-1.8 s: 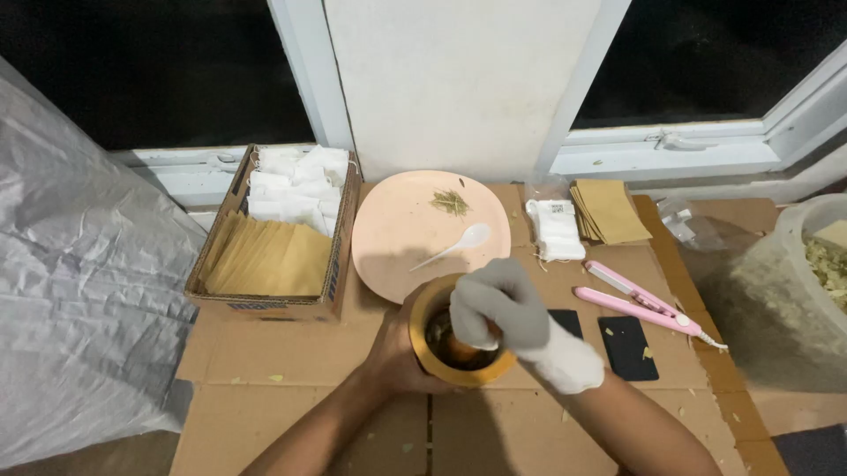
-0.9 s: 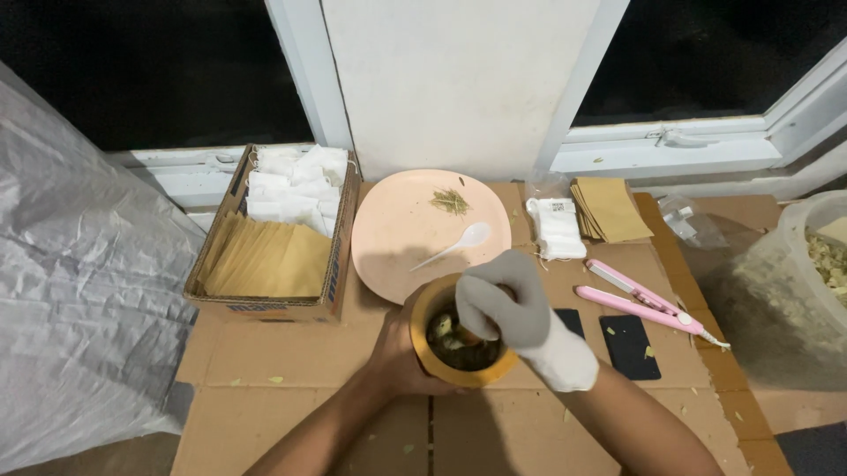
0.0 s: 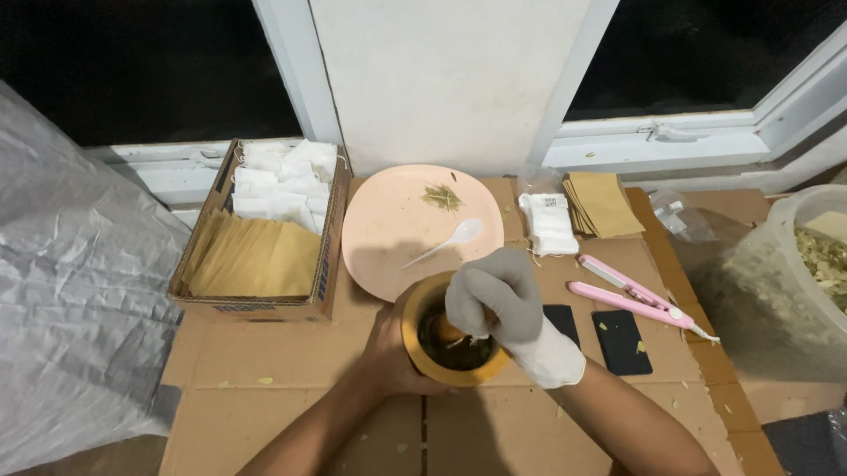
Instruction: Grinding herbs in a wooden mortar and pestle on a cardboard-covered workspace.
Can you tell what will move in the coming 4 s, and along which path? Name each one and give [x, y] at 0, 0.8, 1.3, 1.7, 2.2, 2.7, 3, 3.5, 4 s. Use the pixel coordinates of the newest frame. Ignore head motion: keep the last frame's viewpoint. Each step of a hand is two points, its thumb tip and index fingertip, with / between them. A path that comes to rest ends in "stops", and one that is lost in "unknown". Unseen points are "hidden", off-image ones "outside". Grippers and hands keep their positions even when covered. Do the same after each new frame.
wooden pestle: [472, 321] [467, 331] [469, 331] [486, 303] [463, 310] [469, 328] [464, 320] [481, 320] [464, 309]
left hand: [465, 384]/[440, 287] [459, 379]/[439, 279] [447, 393]/[426, 277] [476, 380]/[467, 283] [463, 377]/[444, 277] [468, 372]/[451, 279] [458, 378]/[442, 281] [459, 380]/[441, 284] [453, 378]/[425, 272]
right hand: [459, 280]/[484, 327] [440, 277]/[484, 333] [434, 331]/[453, 306] [475, 301]/[500, 300] [443, 291]/[480, 303] [454, 303]/[490, 315] [449, 294]/[483, 302] [465, 294]/[503, 311] [461, 290]/[487, 303]

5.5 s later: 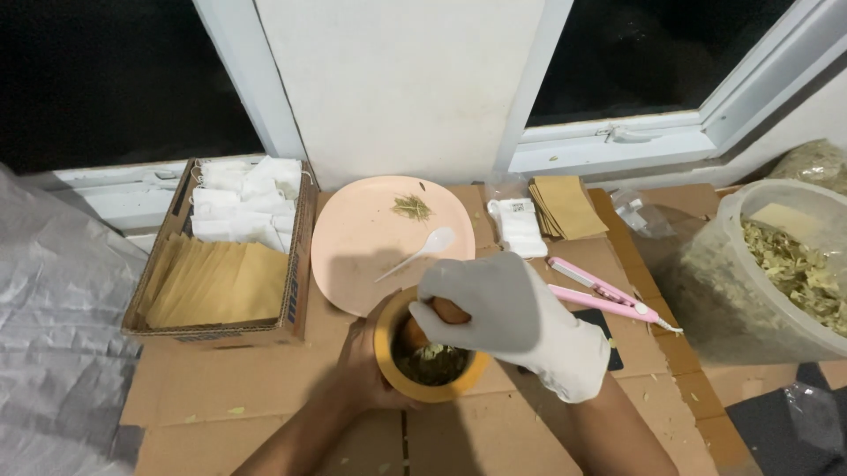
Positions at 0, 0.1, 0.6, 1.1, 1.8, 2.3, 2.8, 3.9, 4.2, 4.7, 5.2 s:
wooden pestle: [434, 321] [436, 327] [437, 334] [432, 325] [427, 326] [445, 325] [440, 324] [446, 328] [441, 329] [446, 322] [452, 324]
left hand: [434, 400]/[407, 293] [432, 400]/[407, 293] [423, 401]/[403, 296] [424, 391]/[404, 294] [418, 401]/[388, 281] [445, 411]/[412, 295] stops
right hand: [425, 302]/[452, 318] [433, 305]/[461, 325] [411, 320]/[452, 326] [410, 313]/[451, 319] [403, 310]/[447, 319] [413, 336]/[413, 294] [403, 308]/[418, 330] [427, 299]/[446, 335] [419, 303]/[442, 342] [430, 292]/[455, 331] [431, 304]/[454, 340]

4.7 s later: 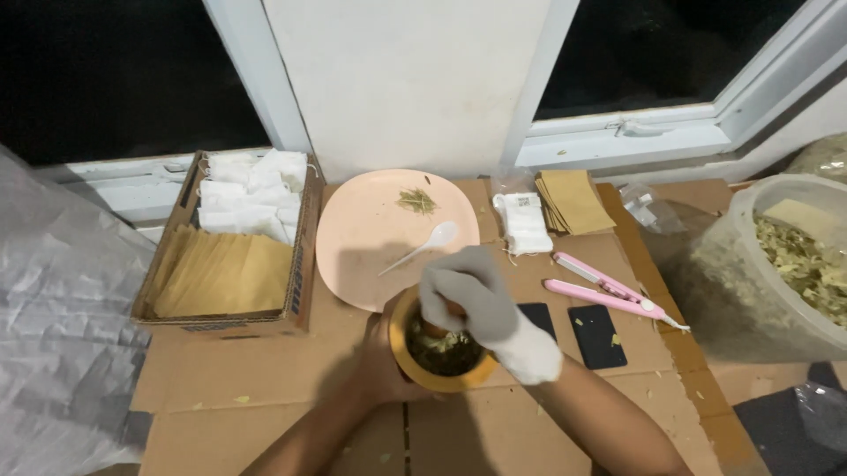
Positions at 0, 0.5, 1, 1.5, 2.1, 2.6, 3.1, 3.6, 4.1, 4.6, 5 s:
wooden pestle: [445, 313] [450, 315] [455, 320] [457, 345] [440, 332] [453, 336] [458, 343] [449, 329] [466, 324] [456, 326] [463, 318]
wooden mortar: [445, 338] [443, 339] [441, 341] [442, 338] [441, 333] [439, 332] [426, 336] stops
left hand: [446, 394]/[415, 296] [446, 393]/[413, 294] [446, 395]/[415, 296] [454, 363]/[440, 298] [446, 399]/[420, 288] [386, 347]/[426, 297] [357, 334]/[386, 284] [375, 338]/[400, 306] [359, 341]/[392, 314] [368, 334]/[400, 284] [389, 361]/[391, 295]
right hand: [429, 284]/[453, 323] [430, 296]/[453, 332] [421, 319]/[445, 355] [422, 356]/[454, 377] [401, 334]/[445, 351] [418, 345]/[436, 372] [418, 346]/[434, 382] [420, 333]/[435, 365] [457, 347]/[469, 372] [431, 336]/[444, 365] [441, 322]/[461, 352]

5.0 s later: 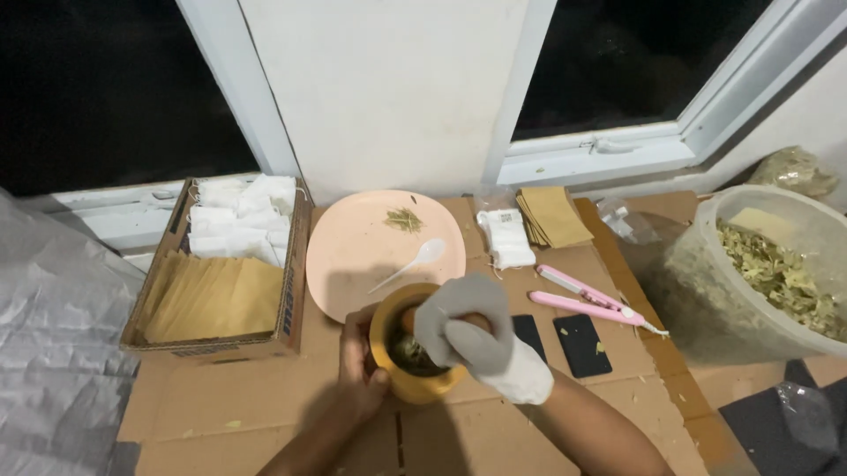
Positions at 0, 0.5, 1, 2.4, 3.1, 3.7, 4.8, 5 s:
wooden pestle: [453, 324] [437, 320] [435, 316] [445, 339] [458, 353] [456, 351] [440, 344] [429, 340]
left hand: [383, 372]/[383, 308] [422, 403]/[383, 313] [428, 402]/[415, 294] [423, 387]/[386, 298] [426, 399]/[383, 293] [418, 404]/[404, 299] [422, 398]/[387, 294] [418, 392]/[387, 295]
right hand: [432, 329]/[452, 357] [420, 313]/[441, 353] [426, 285]/[437, 320] [448, 351]/[464, 377] [461, 354]/[469, 385] [472, 351]/[467, 381] [443, 297]/[442, 345] [399, 283]/[420, 350]

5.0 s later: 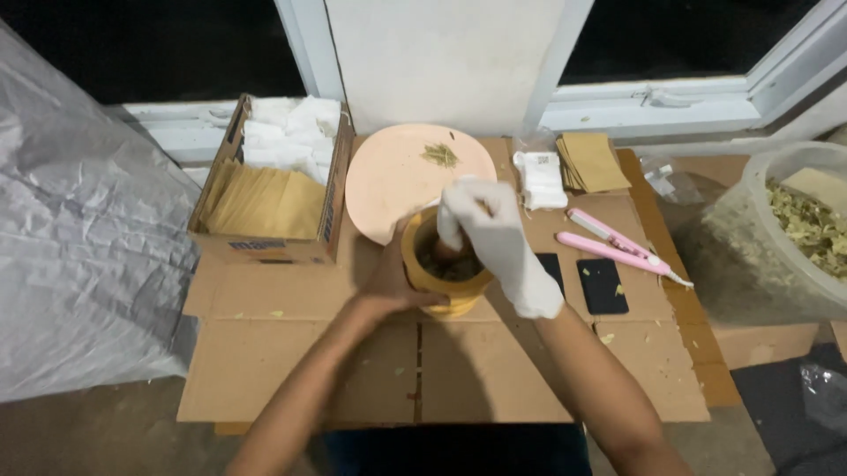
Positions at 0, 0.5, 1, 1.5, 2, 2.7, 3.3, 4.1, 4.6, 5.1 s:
wooden pestle: [461, 235] [458, 230] [450, 222] [463, 241] [448, 231] [443, 237] stops
wooden mortar: [449, 259] [446, 256] [445, 252] [438, 253] [437, 256] [429, 262] [430, 262] [428, 257] stops
left hand: [442, 301]/[420, 212] [444, 309]/[440, 213] [456, 304]/[436, 210] [388, 255]/[418, 221] [403, 252]/[425, 212] [365, 242]/[409, 226] [381, 233]/[416, 223] [378, 247]/[416, 220] [380, 248]/[425, 218] [396, 258]/[419, 225]
right hand: [438, 181]/[452, 243] [471, 155]/[471, 226] [437, 195]/[456, 251] [436, 222]/[454, 272] [439, 211]/[452, 267] [428, 234]/[453, 264] [427, 233]/[446, 265] [428, 232]/[457, 262] [421, 232]/[446, 264] [421, 223]/[437, 257]

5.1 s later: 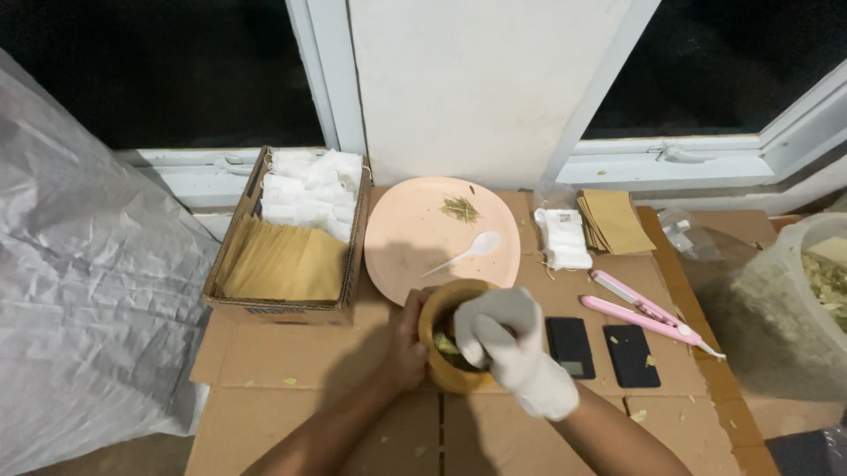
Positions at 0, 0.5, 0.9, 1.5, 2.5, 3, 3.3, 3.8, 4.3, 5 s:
wooden pestle: [486, 332] [493, 336] [497, 336] [480, 336] [488, 328] [485, 330] [474, 334] [498, 360] [513, 381] [539, 374]
wooden mortar: [464, 336] [466, 338] [472, 338] [464, 338] [473, 339] [471, 342] [472, 340] [487, 358] [483, 367] [489, 366]
left hand: [429, 343]/[447, 299] [432, 354]/[452, 286] [447, 377]/[452, 288] [449, 393]/[470, 291] [477, 395]/[448, 282] [472, 397]/[449, 282] [466, 395]/[442, 285] [503, 409]/[460, 310] [496, 412]/[457, 316] [500, 416]/[450, 313]
right hand: [466, 321]/[483, 359] [471, 330]/[487, 366] [486, 341]/[506, 369] [464, 317]/[476, 367] [477, 301]/[484, 355] [489, 285]/[494, 341] [452, 288]/[471, 343] [449, 322]/[475, 366] [495, 321]/[484, 350] [591, 324]/[543, 343]

